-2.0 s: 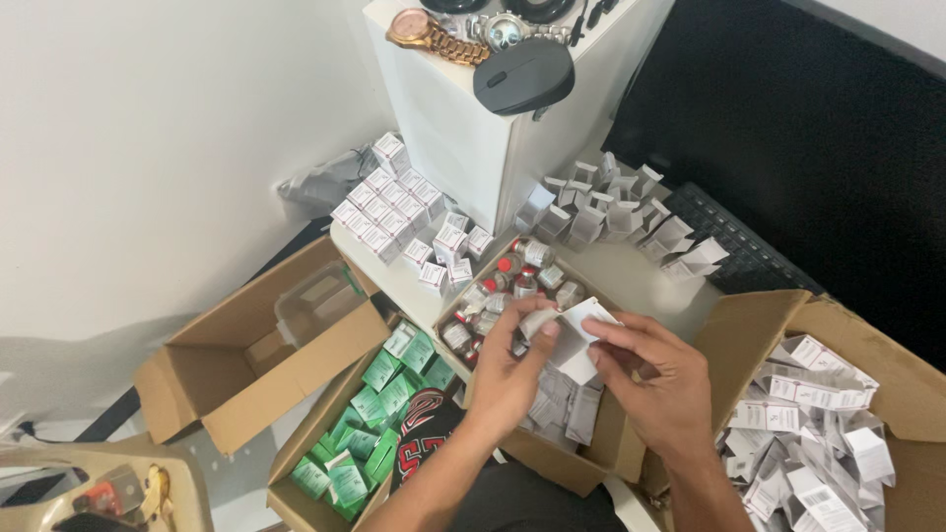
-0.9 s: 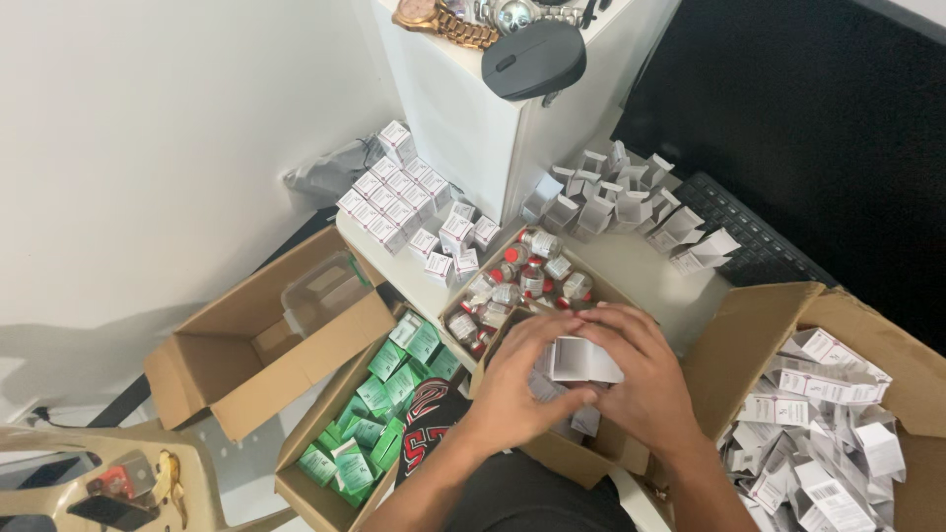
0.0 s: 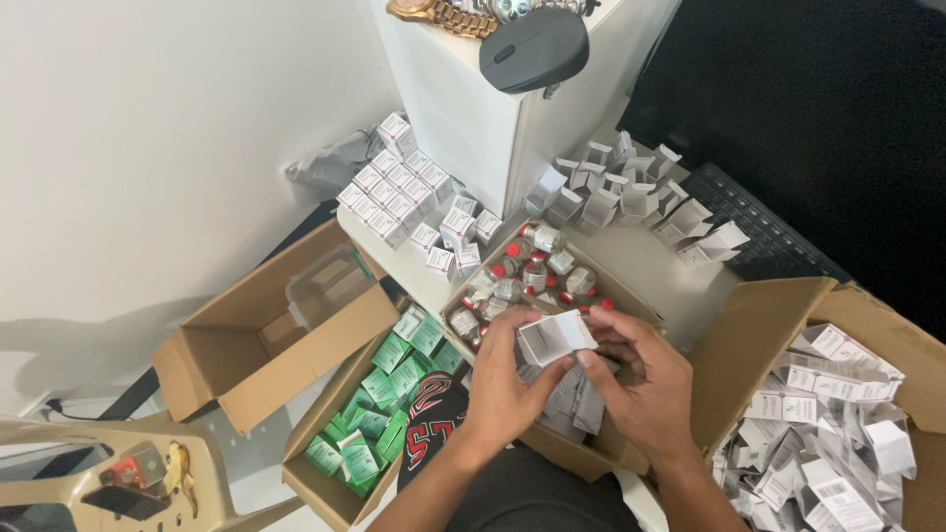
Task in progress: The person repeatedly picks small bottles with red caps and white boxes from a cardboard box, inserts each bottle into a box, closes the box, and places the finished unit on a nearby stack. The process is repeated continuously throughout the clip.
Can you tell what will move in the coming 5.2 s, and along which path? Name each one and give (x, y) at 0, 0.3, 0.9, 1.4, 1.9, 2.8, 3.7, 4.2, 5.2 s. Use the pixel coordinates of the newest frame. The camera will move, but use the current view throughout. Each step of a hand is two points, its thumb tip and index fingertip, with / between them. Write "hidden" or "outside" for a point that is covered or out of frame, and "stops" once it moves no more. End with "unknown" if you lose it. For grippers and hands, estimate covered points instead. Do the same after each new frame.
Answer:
small white carton: (547, 341) (551, 361) (548, 357) (561, 356) (570, 353) (559, 347) (534, 329) (534, 330) (570, 337)
red-capped glass vial: (581, 282) (581, 282) (581, 282) (579, 277) (618, 270) (554, 348) (535, 330) (533, 333) (564, 341)
folded white leaflet: hidden hidden hidden hidden hidden hidden hidden (572, 374) (594, 375)
left hand: (566, 362)/(534, 314) (570, 382)/(538, 331) (571, 372)/(537, 331) (586, 373)/(553, 326) (585, 377)/(557, 321) (577, 369)/(536, 317) (566, 350)/(507, 297) (566, 352)/(507, 300) (572, 374)/(540, 295)
right hand: (587, 352)/(597, 308) (587, 344)/(596, 328) (607, 280)/(595, 260) (581, 299)/(562, 286) (620, 293)/(627, 251) (611, 352)/(617, 305) (558, 405)/(568, 372) (576, 394)/(574, 373) (588, 377)/(592, 352)

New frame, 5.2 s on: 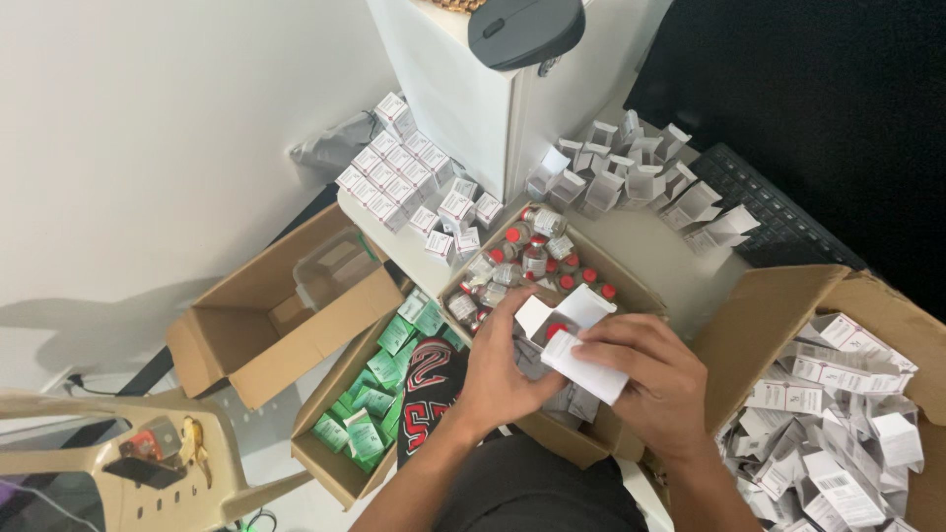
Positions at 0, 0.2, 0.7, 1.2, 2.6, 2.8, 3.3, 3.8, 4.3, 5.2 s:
folded white leaflet: (584, 368) (574, 358) (561, 345) (549, 343) (564, 330) (553, 331) hidden hidden hidden hidden
left hand: (565, 366)/(531, 286) (563, 368)/(539, 297) (560, 374)/(525, 300) (556, 368)/(525, 302) (577, 365)/(551, 301) (574, 366)/(540, 299) (568, 362)/(555, 305) (564, 367)/(548, 302) (554, 360)/(557, 324) (567, 369)/(555, 321)
right hand: (578, 369)/(582, 345) (581, 360)/(570, 335) (585, 368)/(563, 327) (559, 363)/(563, 344) (601, 354)/(593, 335) (612, 346)/(612, 326) (573, 364)/(574, 330) (573, 362)/(616, 317) (581, 357)/(591, 327) (599, 343)/(596, 331)

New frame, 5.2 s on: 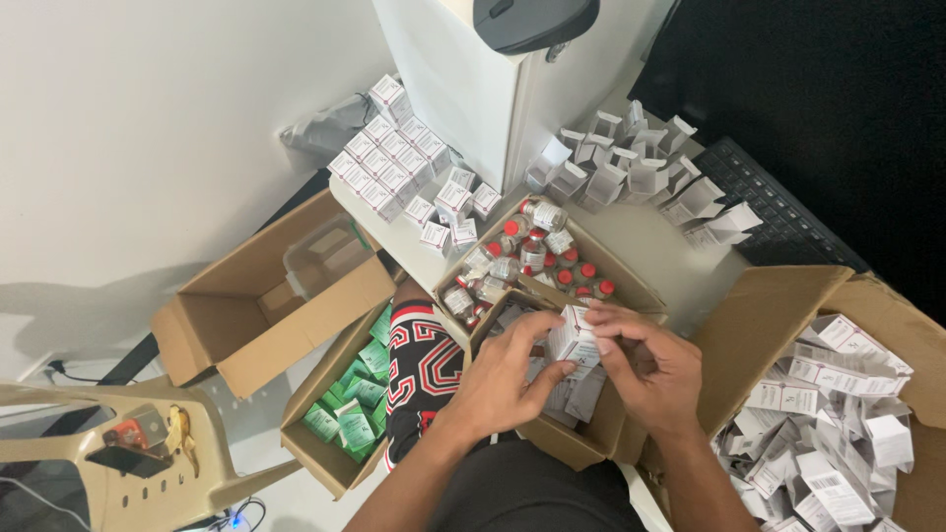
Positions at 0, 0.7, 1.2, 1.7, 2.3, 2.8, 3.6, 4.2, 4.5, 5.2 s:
small white carton: (573, 337) (393, 223) (414, 224) (425, 229) (425, 229) (425, 229) (426, 225) (353, 156) (365, 157) (370, 154)
small cardboard box of leaflets: (568, 396) (540, 378) (545, 367) (546, 374) (556, 367) (562, 360) (547, 346) hidden hidden hidden
small white carton: (454, 198) (454, 198) (454, 198) (454, 198) (454, 198) (454, 198) (447, 199) (375, 140) (385, 145) (397, 150)
left hand: (568, 365)/(557, 316) (419, 237)/(375, 218) (428, 239)/(398, 215) (433, 269)/(389, 227) (497, 328)/(496, 300) (495, 322)/(498, 299) (432, 245)/(415, 214) (362, 169)/(338, 148) (377, 170)/(357, 155) (389, 165)/(362, 137)
right hand: (601, 339)/(598, 327) (535, 399)/(535, 350) (536, 392)/(538, 358) (519, 389)/(515, 356) (511, 394)/(506, 370) (504, 384)/(507, 369) (462, 226)/(447, 209) (393, 146)/(376, 133) (400, 146)/(383, 139) (404, 140)/(390, 134)

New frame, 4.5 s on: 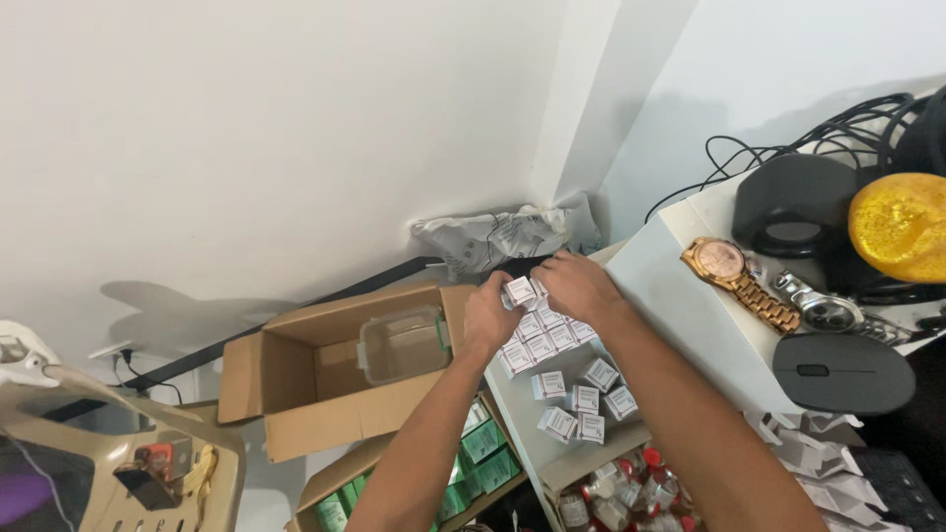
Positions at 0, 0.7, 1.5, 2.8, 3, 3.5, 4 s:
small white carton: (541, 287) (545, 290) hidden hidden hidden (533, 273) (535, 268)
left hand: (525, 308)/(511, 285) (542, 312)/(526, 274) (540, 302)/(529, 274) (538, 307)/(527, 274) (543, 291)/(522, 256) (536, 247)/(522, 269) (540, 250)/(537, 282)
right hand: (557, 297)/(542, 282) (558, 286)/(546, 273) (552, 278)/(549, 270) (550, 282)/(545, 272) (546, 275)/(536, 252) (563, 289)/(549, 254) (554, 278)/(548, 235)

